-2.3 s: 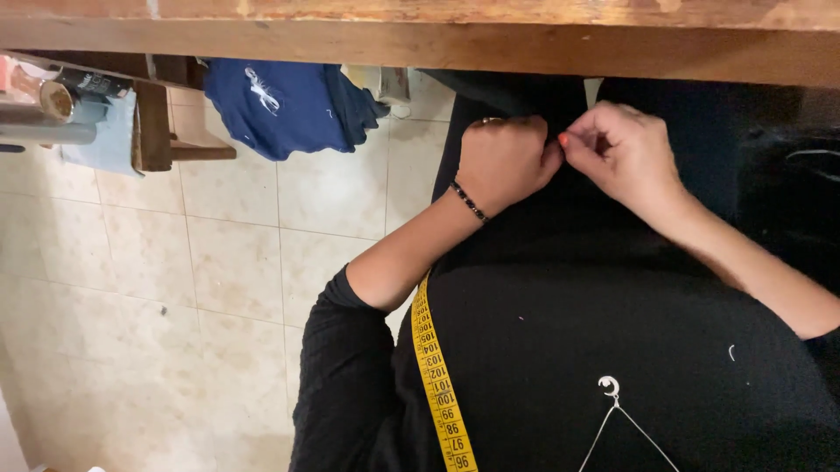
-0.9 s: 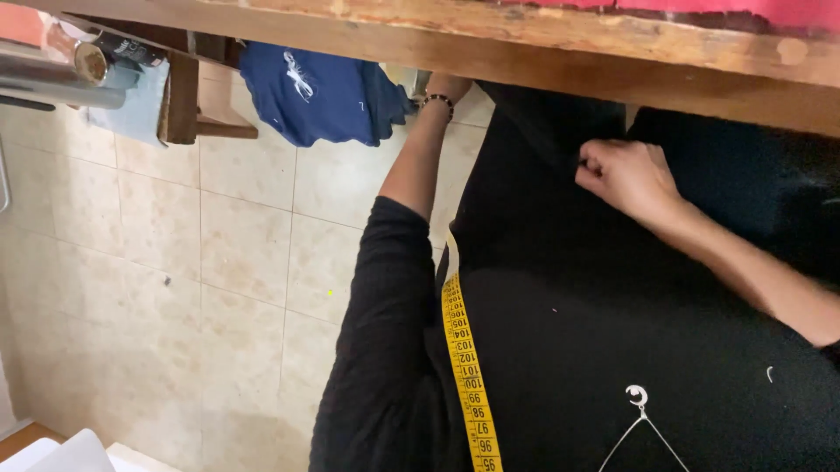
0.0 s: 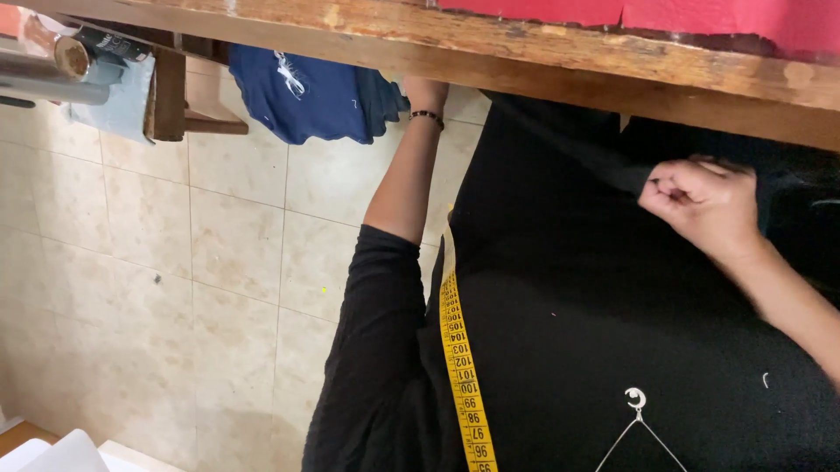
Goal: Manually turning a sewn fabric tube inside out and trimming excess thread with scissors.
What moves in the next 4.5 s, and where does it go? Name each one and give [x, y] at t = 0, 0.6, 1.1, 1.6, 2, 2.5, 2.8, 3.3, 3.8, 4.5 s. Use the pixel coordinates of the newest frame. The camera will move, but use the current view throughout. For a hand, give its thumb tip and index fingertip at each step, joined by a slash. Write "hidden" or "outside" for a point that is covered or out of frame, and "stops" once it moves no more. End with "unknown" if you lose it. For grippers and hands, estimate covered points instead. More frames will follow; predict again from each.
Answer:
black fabric tube: [551, 131] [547, 154] [556, 138] [557, 126] [564, 131] [543, 128] [539, 125] [524, 130] [527, 137] [489, 114]
left hand: [419, 58]/[418, 82] [383, 75]/[390, 85] [568, 182]/[545, 170] [590, 172]/[574, 175] [618, 189]/[595, 193] [613, 172]/[590, 175] [607, 163]/[590, 161] [617, 184]/[599, 186] [465, 77]/[454, 108] [366, 103]/[371, 127]
right hand: [648, 176]/[659, 192] [720, 202]/[727, 202] [624, 173]/[634, 190] [621, 194]/[632, 191] [628, 182]/[625, 188] [620, 177]/[641, 192] [637, 166]/[624, 192] [629, 171]/[637, 186] [594, 173]/[605, 179] [615, 182]/[616, 179]

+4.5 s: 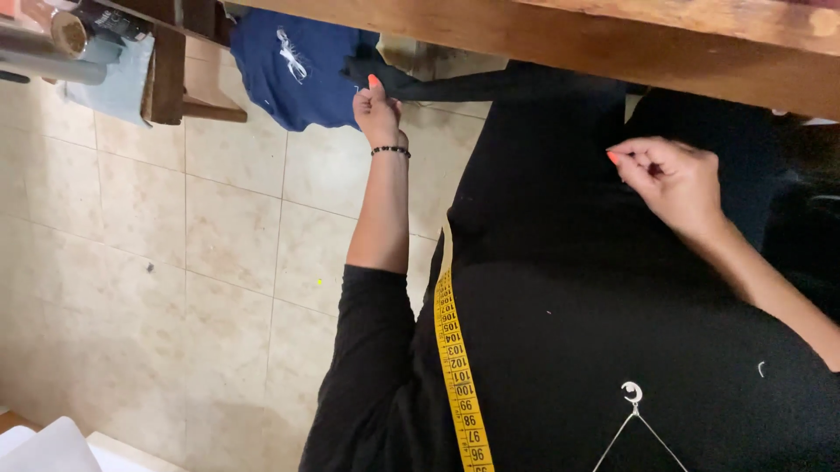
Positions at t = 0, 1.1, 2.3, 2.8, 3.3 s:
black fabric tube: [492, 87] [321, 159] [288, 191] [374, 166] hidden
left hand: [369, 77]/[373, 101] [277, 216]/[295, 207] [137, 326]/[134, 312] [113, 356]/[110, 343] [81, 393]/[94, 381]
right hand: [615, 155]/[617, 151] [378, 99]/[343, 60] [342, 148]/[293, 158] [410, 155]/[382, 159] [440, 194]/[445, 196]

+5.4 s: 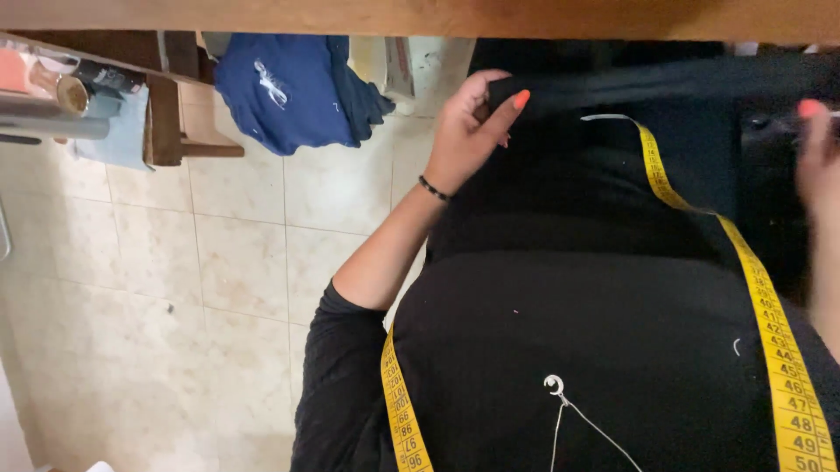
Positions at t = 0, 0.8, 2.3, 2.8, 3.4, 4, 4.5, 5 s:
black fabric tube: [656, 83] [688, 88] [698, 134] [643, 133] [559, 108] [573, 104] [588, 93] [564, 100]
left hand: [520, 103]/[515, 87] [682, 139]/[648, 149] [625, 68]/[632, 47] [471, 110]/[431, 107] [719, 154]/[660, 155] [711, 140]/[679, 151] [726, 156]/[703, 155] [691, 123]/[677, 125]
right hand: [816, 107]/[814, 123] [689, 137]/[702, 185] [781, 209]/[770, 223] [824, 162]/[823, 170] [706, 160]/[721, 170] [713, 155]/[701, 154] [744, 166]/[761, 155] [683, 159]/[697, 166]

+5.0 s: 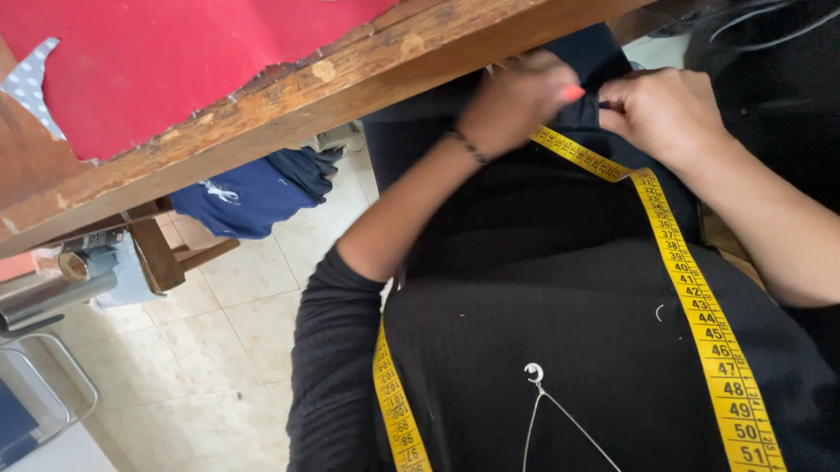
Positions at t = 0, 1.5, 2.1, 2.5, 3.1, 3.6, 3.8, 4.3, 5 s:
black fabric tube: [453, 111] [405, 154] [433, 145] [449, 145] [503, 122] [514, 106] [510, 125] [430, 135] [438, 129]
left hand: [572, 88]/[563, 93] [531, 136]/[493, 155] [553, 121]/[535, 137] [589, 130]/[572, 139] [397, 115]/[381, 112] [361, 129]/[356, 147] [404, 122]/[404, 128] [559, 111]/[550, 128] [554, 104]/[554, 104]
right hand: [593, 115]/[611, 116] [587, 113]/[589, 116] [590, 135]/[588, 124] [602, 136]/[618, 141] [611, 118]/[616, 110] [663, 71]/[674, 64] [623, 101]/[629, 93] [607, 120]/[611, 111] [608, 129]/[610, 124]

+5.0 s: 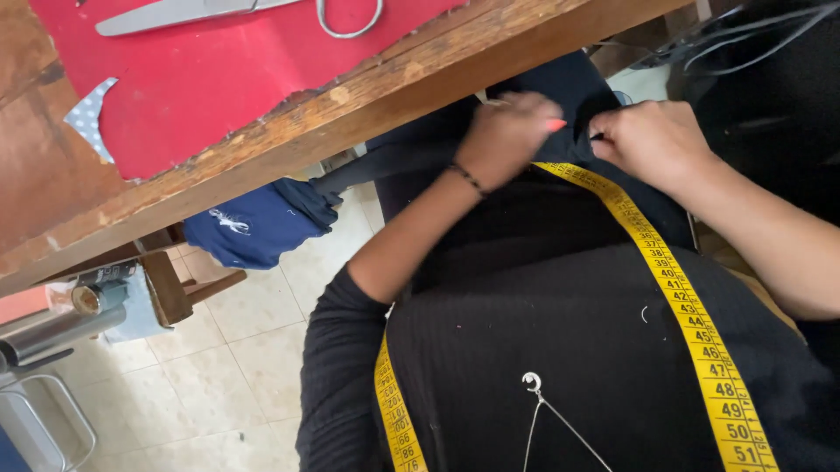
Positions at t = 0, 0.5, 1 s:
black fabric tube: [440, 151] [532, 133] [552, 123]
left hand: [546, 124]/[547, 124] [442, 139]/[416, 145] [535, 131]/[503, 153]
right hand: [599, 146]/[600, 142] [647, 120]/[640, 110] [642, 116]/[648, 120]

